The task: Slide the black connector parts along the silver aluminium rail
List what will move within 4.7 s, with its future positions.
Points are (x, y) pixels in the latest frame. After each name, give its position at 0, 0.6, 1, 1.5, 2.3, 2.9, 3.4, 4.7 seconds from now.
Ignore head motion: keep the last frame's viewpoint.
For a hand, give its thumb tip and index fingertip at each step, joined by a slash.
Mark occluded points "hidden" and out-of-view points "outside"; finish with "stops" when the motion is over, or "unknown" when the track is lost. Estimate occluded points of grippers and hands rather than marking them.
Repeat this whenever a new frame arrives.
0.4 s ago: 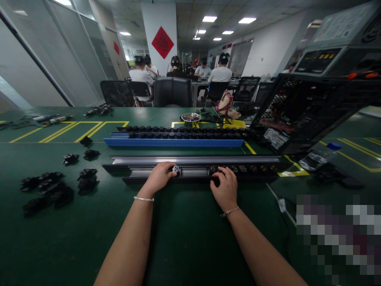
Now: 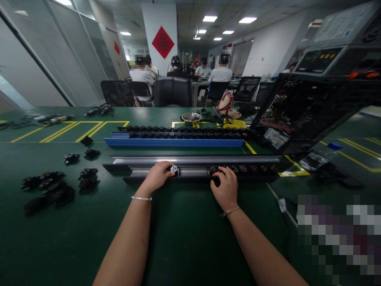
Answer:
black socket connector: (174, 171) (171, 171) (170, 171) (167, 171) (163, 171) (161, 171) (157, 171) (150, 171)
left hand: (173, 173)/(175, 166) (170, 172)/(172, 166) (168, 173)/(170, 167) (166, 172)/(168, 166) (162, 172)/(165, 166) (159, 173)/(161, 166) (156, 173)/(158, 166) (150, 172)/(151, 166)

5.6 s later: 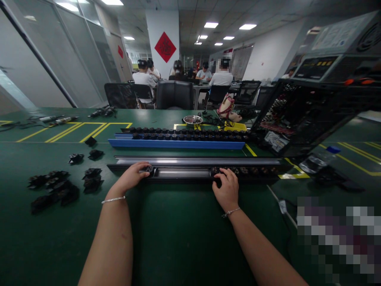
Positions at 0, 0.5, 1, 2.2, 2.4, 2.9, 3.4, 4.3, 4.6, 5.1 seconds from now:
black socket connector: (151, 171) (147, 171) (145, 171) (139, 171) (137, 171) (134, 171) (127, 171) (95, 175) (93, 179) (93, 179)
left hand: (151, 173)/(151, 166) (146, 172)/(146, 166) (147, 173)/(144, 164) (141, 171)/(139, 166) (139, 171)/(138, 166) (136, 171)/(134, 165) (131, 171)/(128, 164) (103, 176)/(95, 169) (155, 165)/(152, 157) (218, 175)/(215, 168)
right hand: (216, 181)/(215, 178) (217, 181)/(215, 178) (217, 181)/(214, 178) (216, 181)/(215, 178) (217, 182)/(214, 178) (217, 181)/(214, 178) (217, 181)/(214, 178) (216, 182)/(215, 178) (218, 182)/(215, 177) (222, 180)/(220, 172)

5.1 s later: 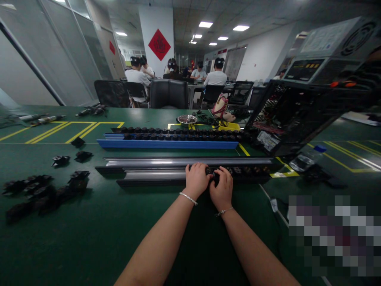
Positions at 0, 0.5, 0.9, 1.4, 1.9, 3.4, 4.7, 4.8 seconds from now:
black socket connector: (209, 171) (205, 171) (201, 171) (199, 172) (196, 171) (189, 171) (179, 171) (177, 171)
left hand: (211, 175)/(209, 168) (206, 175)/(204, 169) (201, 175)/(200, 168) (200, 175)/(198, 166) (197, 175)/(194, 164) (190, 174)/(187, 164) (179, 173)/(175, 164) (178, 173)/(174, 164)

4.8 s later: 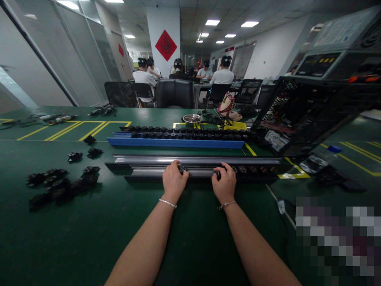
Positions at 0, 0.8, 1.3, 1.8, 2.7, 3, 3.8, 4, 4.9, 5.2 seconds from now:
black socket connector: (182, 169) (175, 168) (171, 169) (167, 169) (157, 168) (150, 168) (147, 169) (145, 169) (133, 169) (130, 170)
left hand: (183, 171)/(179, 162) (176, 171)/(171, 163) (172, 171)/(167, 163) (168, 170)/(163, 164) (159, 169)/(155, 163) (151, 168)/(146, 163) (152, 168)/(135, 161) (151, 168)/(133, 163) (139, 167)/(132, 165) (136, 167)/(129, 165)

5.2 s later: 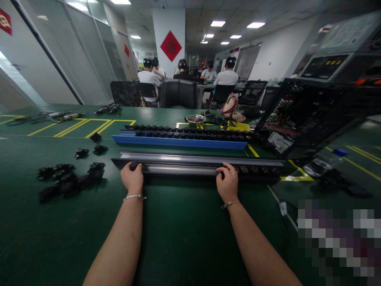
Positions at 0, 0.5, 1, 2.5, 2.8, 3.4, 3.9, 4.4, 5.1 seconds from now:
black socket connector: (134, 167) (129, 167) (127, 167) (106, 173) (108, 177) stops
black socket connector: (222, 172) (222, 172) (222, 172) (222, 172) (222, 172) (221, 171) (218, 171) (216, 171) (213, 171)
left hand: (140, 164)/(133, 163) (136, 164)/(129, 163) (133, 165)/(126, 163) (112, 171)/(100, 167) (149, 166)/(146, 156) (174, 180)/(177, 168) (173, 181)/(177, 169) unknown

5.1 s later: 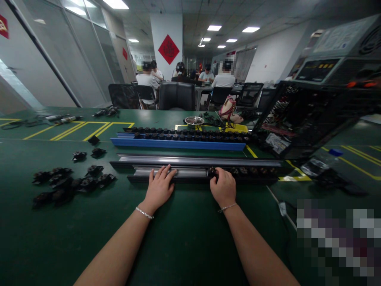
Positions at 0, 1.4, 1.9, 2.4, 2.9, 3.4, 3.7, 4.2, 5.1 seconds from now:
black socket connector: (212, 172) (203, 171) (202, 172) (194, 172) (192, 171) (190, 172) (189, 171) stops
right hand: (216, 178)/(215, 169) (211, 181)/(206, 175) (209, 182)/(204, 175) (203, 186)/(197, 175) (202, 187)/(195, 175) (202, 188)/(195, 176) (201, 187)/(194, 176) (205, 185)/(200, 171) (202, 182)/(202, 178)

